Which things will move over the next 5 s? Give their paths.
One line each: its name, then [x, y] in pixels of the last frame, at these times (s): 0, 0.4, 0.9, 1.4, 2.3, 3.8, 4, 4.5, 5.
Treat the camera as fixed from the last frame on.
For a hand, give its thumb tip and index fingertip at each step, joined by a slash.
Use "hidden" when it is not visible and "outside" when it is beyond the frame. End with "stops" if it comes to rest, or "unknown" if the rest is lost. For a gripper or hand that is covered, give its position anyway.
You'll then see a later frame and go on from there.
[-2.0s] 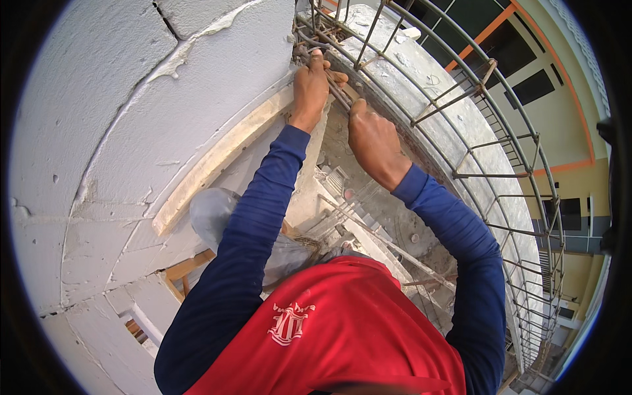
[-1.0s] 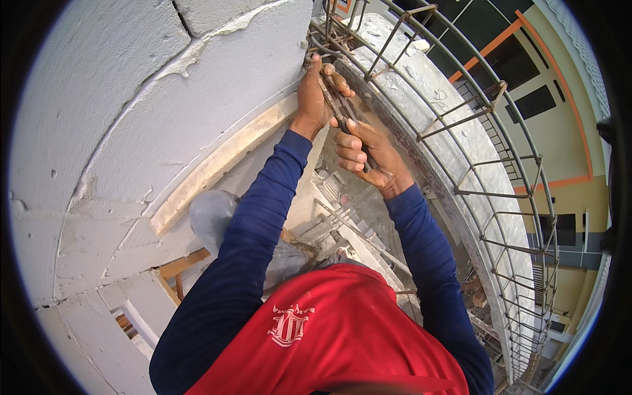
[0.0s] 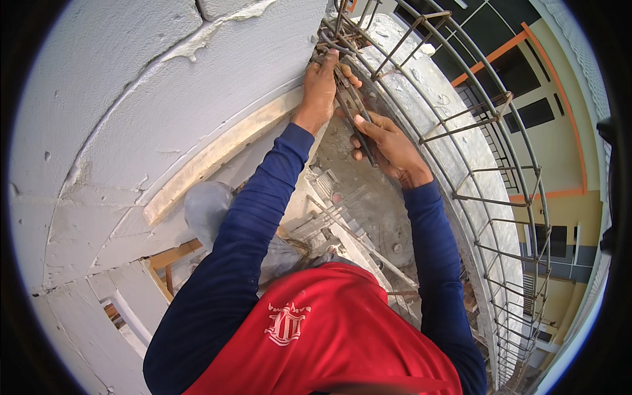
long-handled steel pincers: [353, 107] [350, 104] [356, 97] [348, 106] [343, 106] [346, 104] [366, 116] [439, 180] [549, 262]
left hand: [337, 51]/[344, 67] [334, 49]/[342, 60] [333, 51]/[346, 67] [329, 54]/[341, 67] [331, 52]/[329, 68] [320, 52]/[330, 63] [349, 61]/[354, 71] [408, 102]/[433, 116] [453, 95]/[449, 115]
right hand: [357, 116]/[352, 129] [356, 111]/[349, 126] [364, 116]/[375, 120] [357, 116]/[348, 127] [347, 117]/[348, 132] [349, 127]/[355, 121] [363, 147]/[376, 143] [439, 239]/[420, 201] [554, 316]/[547, 269]

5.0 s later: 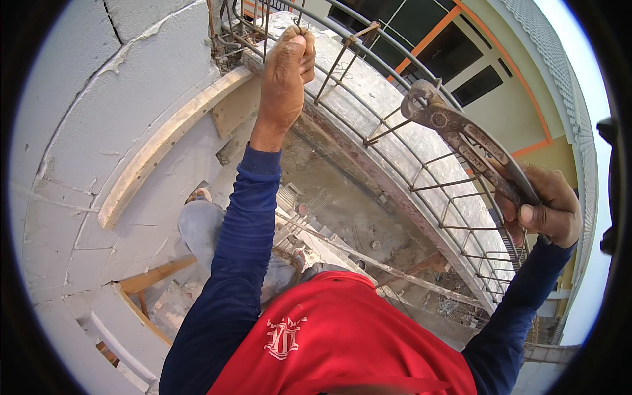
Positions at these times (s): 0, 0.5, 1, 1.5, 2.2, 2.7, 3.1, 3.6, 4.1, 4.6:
long-handled steel pincers: [472, 146] [423, 111] [408, 128] stops
short piece of thin tie wire: [298, 26] [288, 47] [270, 47] [225, 68] [235, 49] [238, 42] stops
left hand: [300, 37]/[307, 57] [292, 54]/[306, 53] [271, 52]/[284, 51] [224, 72]/[230, 64] [232, 55]/[235, 54] [235, 52]/[239, 50] [237, 49]/[240, 50] [240, 56]/[241, 49] [242, 56]/[242, 50] [238, 51]/[244, 49]
right hand: [525, 216]/[490, 171] [424, 129]/[421, 114] [387, 15]/[382, 27] outside/[301, 5] [258, 32]/[249, 31] [254, 34]/[243, 28] stops

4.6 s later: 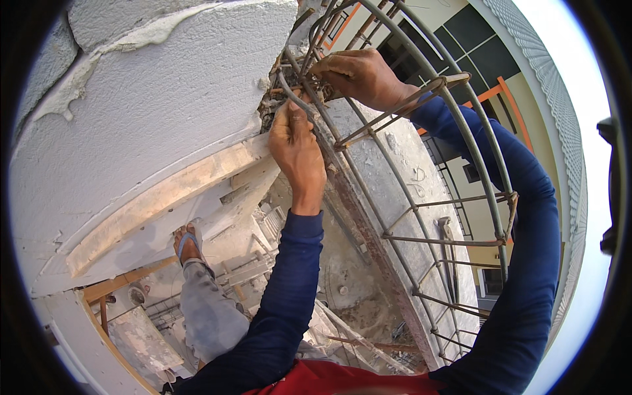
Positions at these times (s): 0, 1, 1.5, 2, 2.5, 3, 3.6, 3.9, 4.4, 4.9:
long-handled steel pincers: [449, 257] [449, 257] [449, 257] [449, 257] [449, 257] [454, 256] [435, 84] [406, 72] [378, 75] [373, 67]
short piece of thin tie wire: [306, 84] [318, 77] [318, 76] [315, 75] [308, 74] [310, 74] [317, 74] [320, 74] stops
left hand: [298, 102]/[306, 98] [315, 81]/[307, 96] [313, 80]/[315, 94] [314, 77]/[313, 87] [305, 76]/[306, 85] [308, 76]/[309, 97] [315, 76]/[315, 89] [315, 77]/[317, 96] [317, 78]/[315, 87] [316, 78]/[316, 90]
right hand: [323, 78]/[314, 69] [330, 71]/[322, 71] [331, 73]/[325, 70] [351, 85]/[322, 74] [456, 164]/[465, 164] [455, 277]/[458, 260] [466, 97]/[456, 82] [446, 85]/[436, 72] [418, 87]/[395, 57] [413, 74]/[389, 49]

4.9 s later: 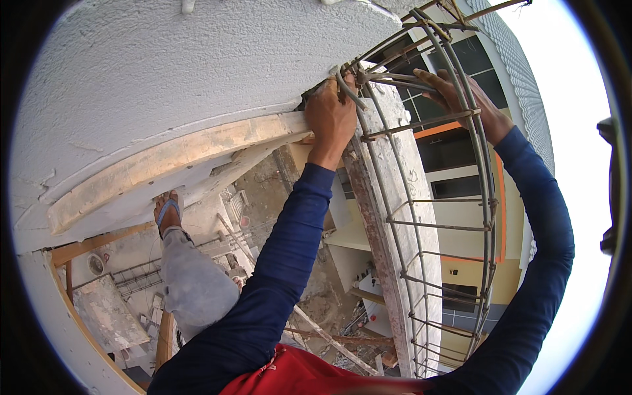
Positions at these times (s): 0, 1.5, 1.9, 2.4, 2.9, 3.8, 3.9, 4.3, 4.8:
right hand: [430, 94]/[418, 69] [430, 101]/[436, 100] [435, 100]/[435, 74] [435, 114]/[440, 103] [436, 101]/[444, 104] [440, 88]/[445, 113] [438, 94]/[455, 122] [448, 93]/[448, 72] [439, 99]/[449, 120]

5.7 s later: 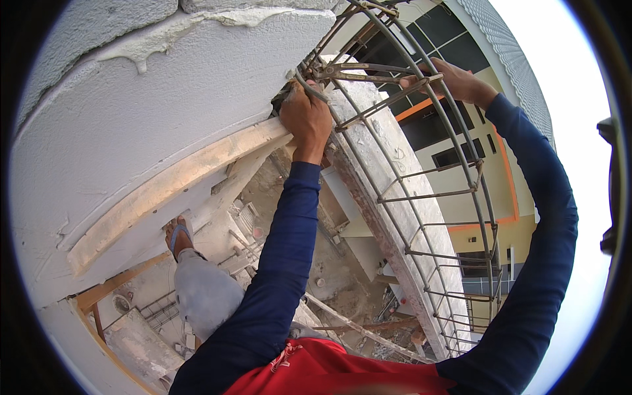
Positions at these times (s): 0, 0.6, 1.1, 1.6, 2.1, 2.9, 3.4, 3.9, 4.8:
long-handled steel pincers: [365, 72] [368, 68] [376, 83] [421, 147] [440, 192] [443, 185] [419, 211] stops
left hand: [312, 80]/[309, 92] [307, 80]/[305, 88] [307, 74]/[305, 83] [307, 70]/[300, 80] [301, 66]/[295, 78] [436, 124]/[428, 137] [431, 118]/[424, 134] [444, 133]/[427, 140] [258, 346]/[251, 342]
right hand: [413, 91]/[412, 73] [405, 63]/[420, 86] [423, 95]/[418, 93] [452, 165]/[454, 164] [455, 215]/[453, 217] [447, 196]/[450, 212] [431, 220]/[426, 219] [553, 224]/[540, 214] [272, 339]/[272, 334]

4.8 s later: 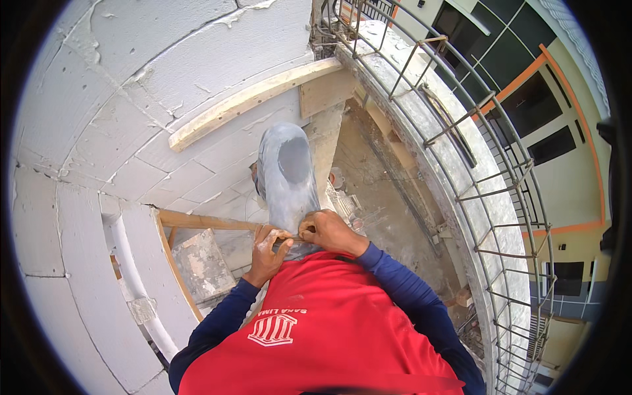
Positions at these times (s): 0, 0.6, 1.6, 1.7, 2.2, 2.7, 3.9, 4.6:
long strand of thin tie wire: [296, 238] [314, 221] [386, 122] [378, 119] [370, 115] [377, 114] [310, 83] [347, 150]
left hand: [291, 240]/[286, 235] [291, 240]/[287, 239] [372, 171]/[366, 198] [363, 169]/[353, 195] [330, 145]/[326, 170] [337, 145]/[331, 172] [329, 192]/[334, 194] [324, 161]/[331, 178]
right hand: [305, 235]/[307, 233] [339, 204]/[344, 203] [401, 49]/[398, 57] [399, 46]/[391, 49] [394, 21]/[385, 25] outside [340, 142]/[331, 167] [362, 137]/[361, 153]

